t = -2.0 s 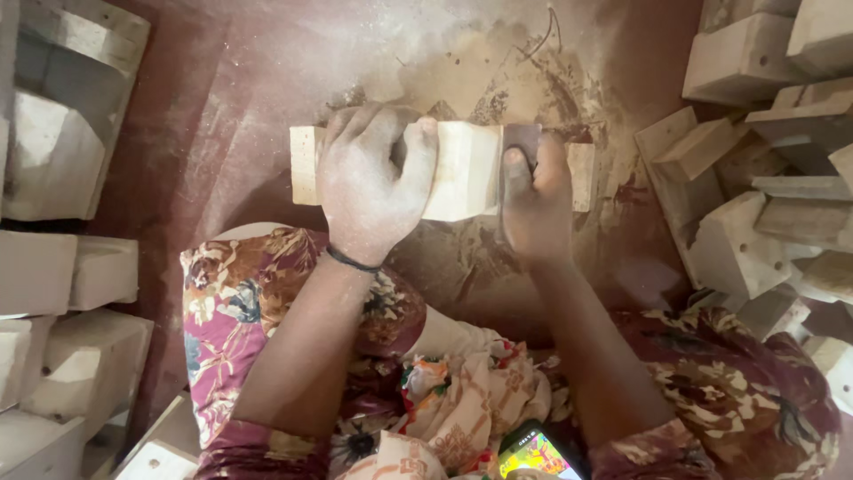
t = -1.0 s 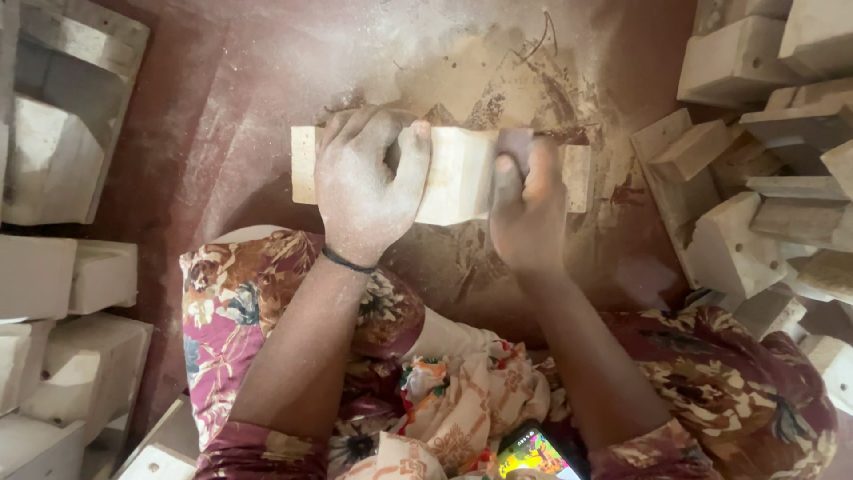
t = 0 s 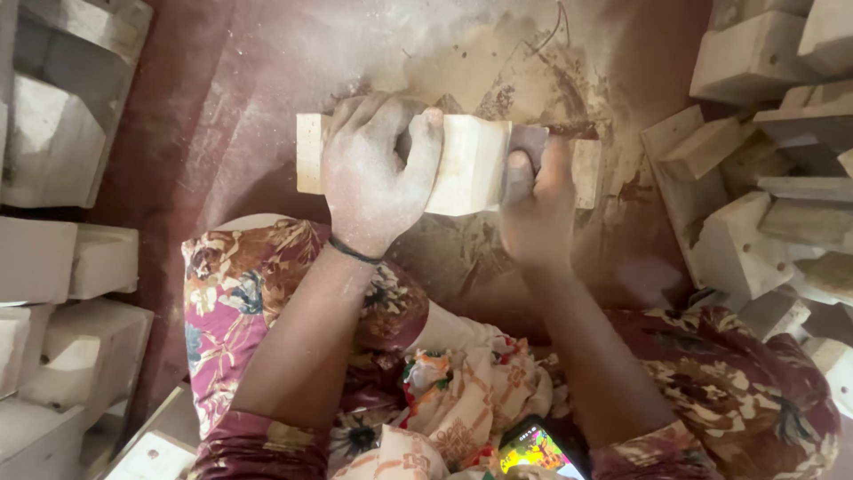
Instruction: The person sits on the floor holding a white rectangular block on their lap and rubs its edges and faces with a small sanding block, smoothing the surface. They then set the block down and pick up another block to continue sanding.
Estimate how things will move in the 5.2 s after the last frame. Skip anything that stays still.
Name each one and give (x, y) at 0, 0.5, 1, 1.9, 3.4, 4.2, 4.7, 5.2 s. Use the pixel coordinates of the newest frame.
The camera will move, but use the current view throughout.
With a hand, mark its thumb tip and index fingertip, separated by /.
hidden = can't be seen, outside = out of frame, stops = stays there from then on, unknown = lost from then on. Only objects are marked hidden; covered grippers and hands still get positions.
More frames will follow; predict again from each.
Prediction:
small purple-brown sanding block: (525, 152) (496, 173) (528, 150) (516, 152) (502, 170) (529, 147) (503, 164) (515, 161)
right hand: (513, 164)/(516, 153) (496, 171)/(500, 146) (520, 162)/(519, 154) (512, 160)/(507, 144) (502, 171)/(509, 156) (519, 154)/(525, 154) (504, 164)/(506, 145) (515, 166)/(522, 152)

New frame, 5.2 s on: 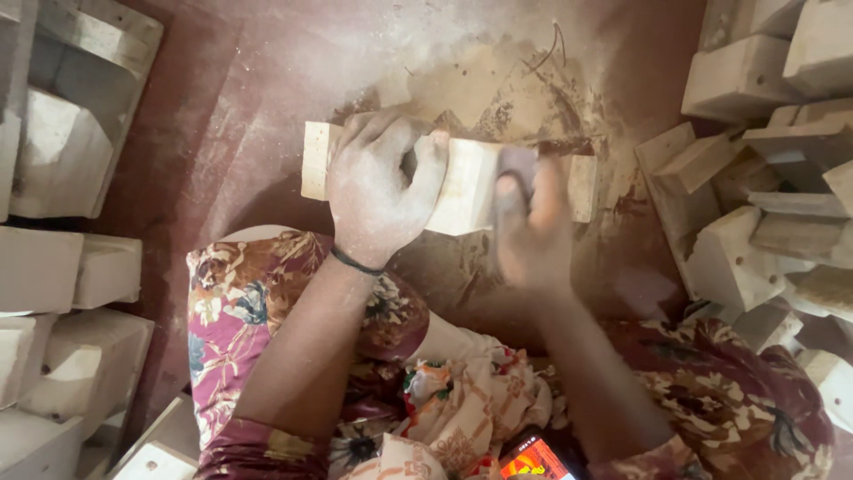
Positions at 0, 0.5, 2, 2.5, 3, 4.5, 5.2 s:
small purple-brown sanding block: (513, 175) (520, 160) (494, 178) (519, 158) (505, 170) (500, 178) (500, 176)
right hand: (514, 179)/(520, 166) (513, 168)/(521, 162) (495, 176)/(498, 161) (512, 165)/(521, 159) (506, 173)/(501, 152) (498, 173)/(505, 147) (498, 171)/(492, 153)

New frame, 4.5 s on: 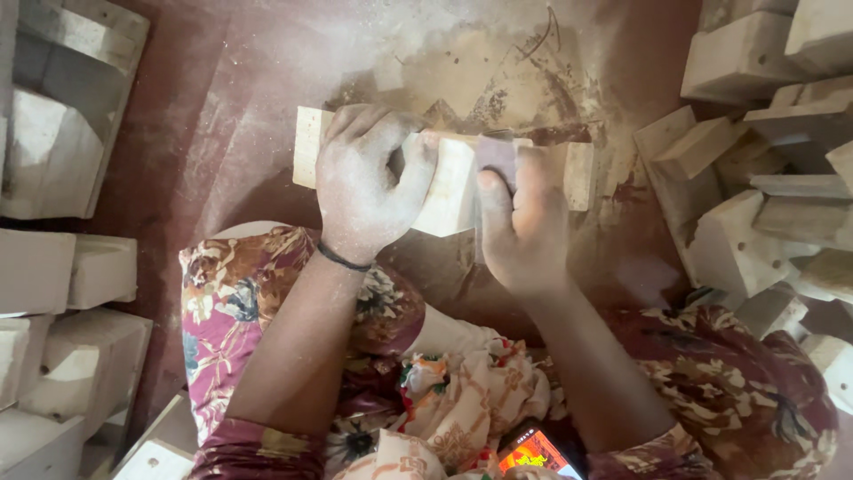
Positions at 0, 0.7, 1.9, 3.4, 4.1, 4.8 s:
small purple-brown sanding block: (496, 168) (496, 166) (507, 154) (523, 146) (513, 153) (501, 163)
right hand: (494, 162)/(501, 137) (494, 161)/(488, 143) (502, 164)/(503, 141) (509, 153)/(517, 151) (505, 167)/(510, 155) (495, 167)/(509, 154)

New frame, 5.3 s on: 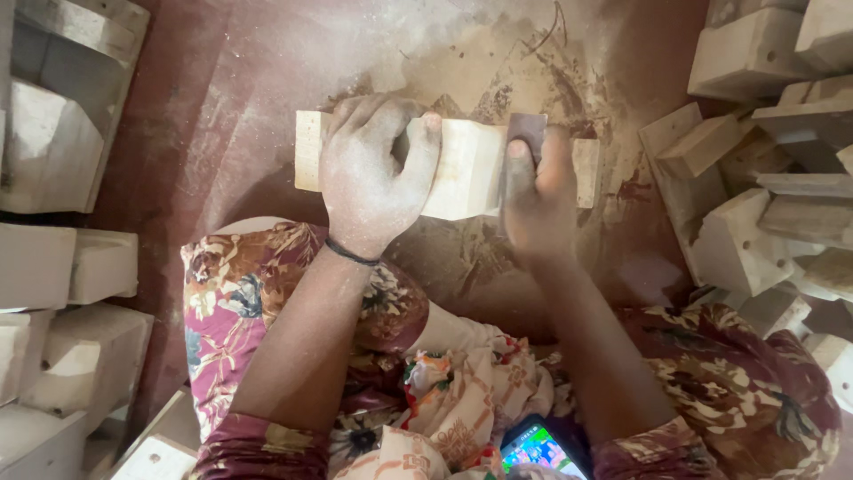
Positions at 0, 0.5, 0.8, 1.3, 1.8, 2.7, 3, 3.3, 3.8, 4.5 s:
small purple-brown sanding block: (524, 143) (505, 162) (503, 164) (526, 149) (514, 154) (516, 148) (521, 144) (506, 155) (520, 147) (510, 155)
right hand: (515, 149)/(520, 143) (503, 156)/(511, 129) (503, 157)/(507, 131) (515, 158)/(517, 164) (512, 155)/(518, 146) (515, 155)/(515, 138) (511, 153)/(512, 142) (507, 163)/(506, 147) (514, 158)/(513, 155) (506, 161)/(512, 135)

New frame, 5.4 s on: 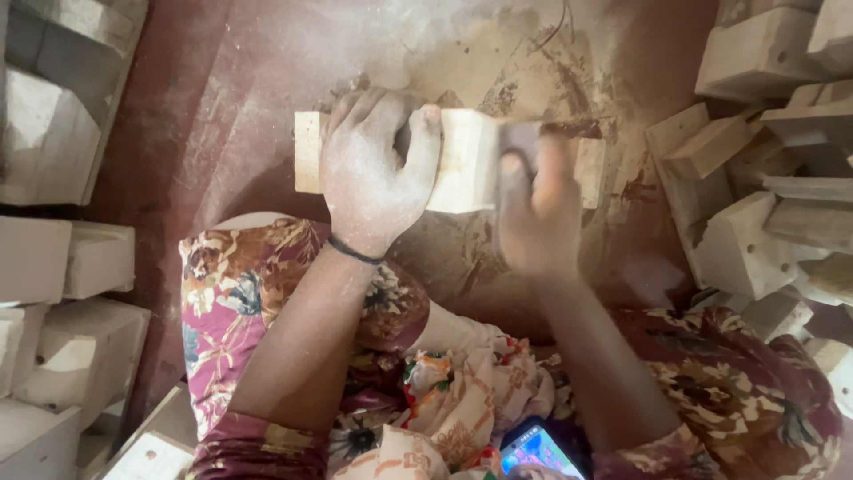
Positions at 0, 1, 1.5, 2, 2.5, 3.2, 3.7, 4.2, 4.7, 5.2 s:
small purple-brown sanding block: (517, 152) (517, 150) (489, 173) (526, 141) (508, 153) (527, 137) (504, 157) (520, 145) (518, 149) (500, 164)
right hand: (515, 165)/(512, 150) (513, 164)/(510, 143) (493, 175)/(494, 158) (513, 150)/(515, 155) (505, 161)/(504, 153) (515, 149)/(519, 142) (500, 162)/(505, 135) (510, 158)/(516, 144) (511, 159)/(512, 151) (499, 157)/(511, 145)

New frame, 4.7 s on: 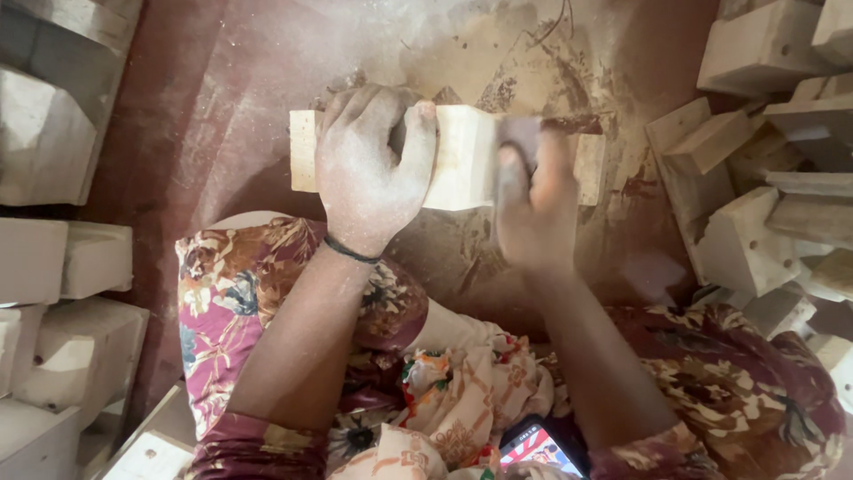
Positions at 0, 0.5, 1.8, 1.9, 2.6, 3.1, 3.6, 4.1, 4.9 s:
small purple-brown sanding block: (517, 145) (499, 161) (497, 165) (526, 135) (525, 135) (497, 156) (521, 138) (495, 156) (514, 140)
right hand: (511, 156)/(511, 148) (498, 155)/(510, 141) (497, 163)/(505, 140) (518, 148)/(521, 145) (516, 145)/(523, 143) (498, 160)/(499, 159) (510, 148)/(506, 131) (500, 160)/(498, 150) (511, 153)/(504, 139)

